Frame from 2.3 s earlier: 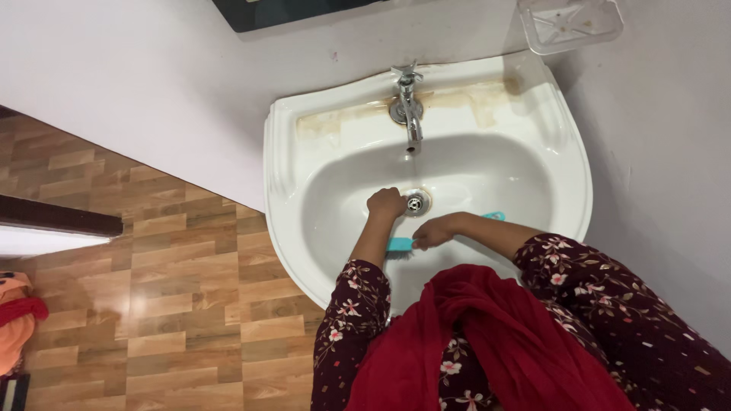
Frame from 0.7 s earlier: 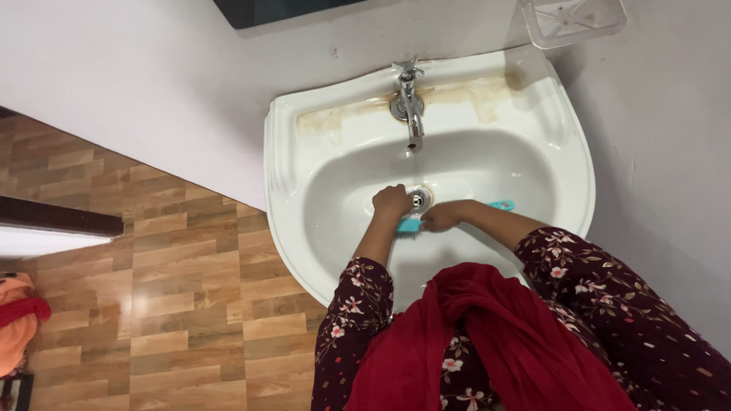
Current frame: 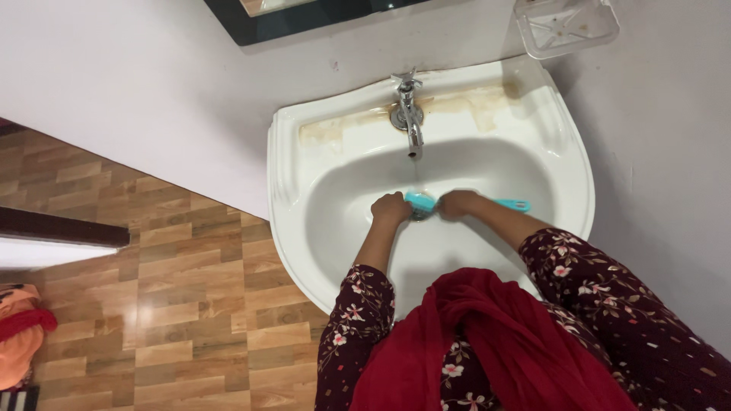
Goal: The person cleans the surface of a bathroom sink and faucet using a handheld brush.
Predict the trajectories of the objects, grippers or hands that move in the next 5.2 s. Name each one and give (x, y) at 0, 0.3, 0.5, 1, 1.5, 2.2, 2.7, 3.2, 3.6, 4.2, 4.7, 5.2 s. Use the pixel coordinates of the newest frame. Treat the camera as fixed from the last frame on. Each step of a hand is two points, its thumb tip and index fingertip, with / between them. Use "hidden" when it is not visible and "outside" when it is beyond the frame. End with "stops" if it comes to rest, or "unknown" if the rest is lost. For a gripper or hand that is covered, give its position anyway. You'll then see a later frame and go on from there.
turquoise scrub brush: (467, 204) (461, 215) (469, 202) (464, 210) (460, 217) (468, 201) (460, 219) (458, 214) (458, 214) (453, 221) stops
right hand: (434, 211)/(443, 210) (426, 224)/(431, 220) (435, 209)/(443, 208) (432, 227)/(436, 226) (430, 231)/(431, 223) (444, 207)/(439, 204) (440, 226)/(434, 219) (444, 225)/(441, 224) (450, 220)/(450, 217) (440, 233)/(445, 232) (447, 234)/(435, 235) (445, 227)/(428, 227)

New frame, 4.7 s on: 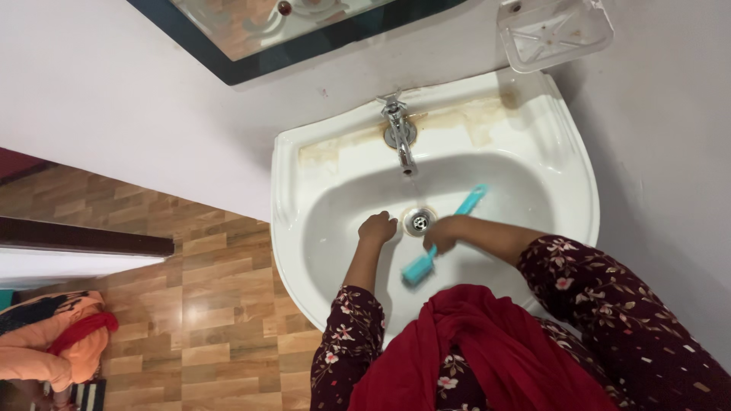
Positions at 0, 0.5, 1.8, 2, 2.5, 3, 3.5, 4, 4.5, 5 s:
turquoise scrub brush: (445, 234) (448, 232) (449, 215) (456, 218) (461, 216) (452, 220) (451, 213) (451, 206) (449, 206) (444, 229)
right hand: (440, 251)/(430, 251) (439, 243)/(424, 243) (440, 229)/(426, 227) (442, 222)/(436, 221) (444, 223)/(440, 223) (443, 221)/(441, 223) (441, 218)/(435, 217) (441, 216)/(440, 215) (438, 219)/(436, 219) (437, 237)/(418, 235)

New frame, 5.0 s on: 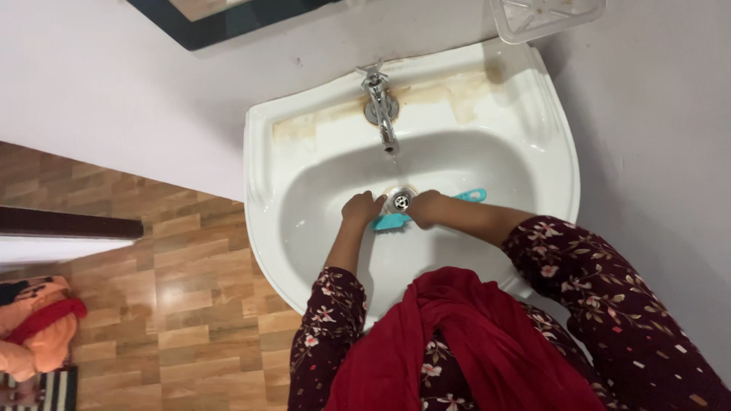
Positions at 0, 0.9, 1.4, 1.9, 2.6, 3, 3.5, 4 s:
turquoise scrub brush: (431, 209) (400, 202) (407, 195) (469, 207) (398, 235) (412, 247) (415, 243) (376, 224)
left hand: (384, 197)/(370, 200) (493, 220)/(460, 228) (582, 330)/(559, 294) (380, 299)/(377, 286) (400, 244)/(394, 231) (406, 255)/(405, 239) (408, 257)/(408, 248) (377, 225)/(373, 218)
right hand: (423, 217)/(404, 215) (399, 216)/(399, 208) (403, 208)/(408, 205) (479, 211)/(463, 203) (417, 276)/(405, 237) (438, 274)/(436, 249) (438, 281)/(437, 261) (437, 284)/(438, 266)

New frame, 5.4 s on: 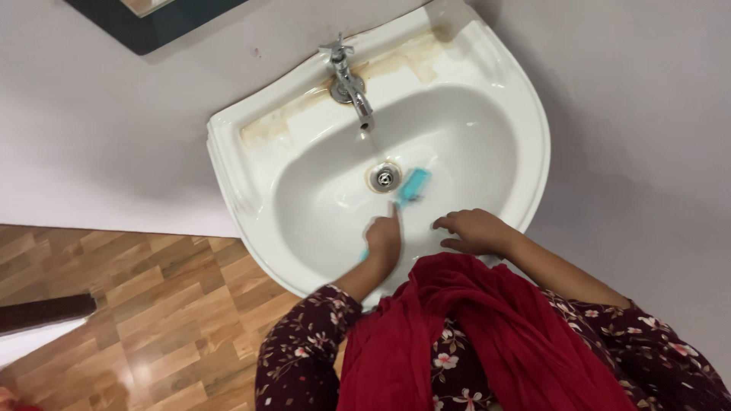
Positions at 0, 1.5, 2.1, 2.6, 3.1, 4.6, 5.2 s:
turquoise scrub brush: (393, 215) (355, 218) (386, 232) (367, 225) (351, 227) (433, 199) (395, 214)
left hand: (384, 228)/(391, 202) (361, 233)/(351, 211) (387, 236)/(381, 217) (388, 236)/(379, 214) (377, 233)/(370, 211) (424, 203)/(429, 181) (420, 232)/(419, 224)
right hand: (445, 245)/(436, 227) (455, 251)/(447, 244) (454, 255)/(446, 247) (467, 258)/(454, 249) (466, 259)/(450, 248) (436, 227)/(431, 215) (439, 240)/(421, 232)

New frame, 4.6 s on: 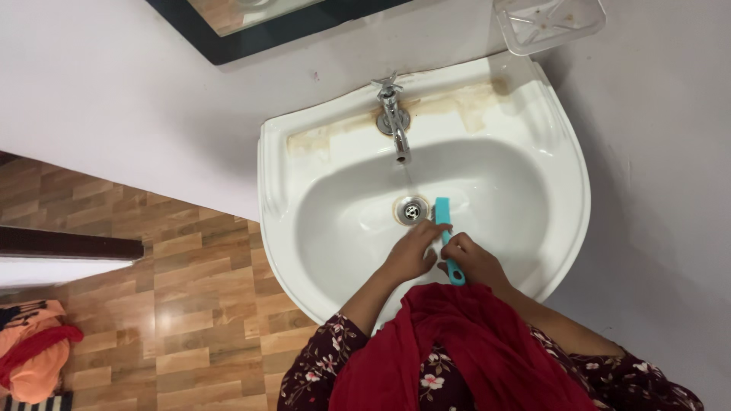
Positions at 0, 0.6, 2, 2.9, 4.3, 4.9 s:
turquoise scrub brush: (448, 242) (411, 244) (434, 250) (430, 246) (464, 249) (440, 265)
left hand: (438, 243)/(449, 224) (429, 268)/(430, 260) (437, 294)/(453, 278) (438, 270)/(435, 259) (467, 276)/(477, 270) (442, 284)/(456, 282)
right hand: (443, 269)/(441, 256) (445, 281)/(429, 269) (439, 291)/(432, 279) (445, 285)/(434, 256) (439, 276)/(439, 268) (449, 280)/(439, 262)

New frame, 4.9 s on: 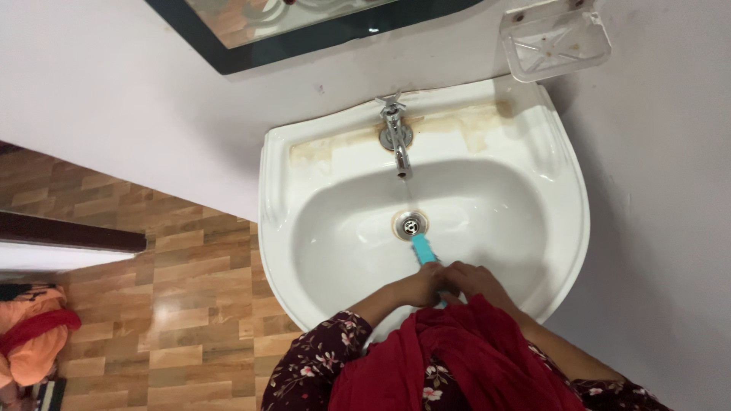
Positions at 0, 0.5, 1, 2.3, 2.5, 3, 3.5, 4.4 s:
turquoise scrub brush: (436, 277) (432, 261) (414, 249) (416, 260) (443, 242) (416, 254) (432, 260) (454, 288)
left hand: (437, 297)/(452, 296) (435, 272)/(443, 257) (443, 277)/(441, 273) (435, 306)/(438, 299) (435, 300)/(446, 295) (421, 261)/(421, 254) (428, 262)/(424, 260) (423, 256)/(422, 254)
right hand: (444, 295)/(434, 276) (442, 277)/(429, 255) (406, 255)/(402, 245) (411, 260)/(412, 251) (445, 248)/(448, 234) (409, 257)/(400, 236) (415, 249)/(412, 221) (397, 271)/(391, 263)

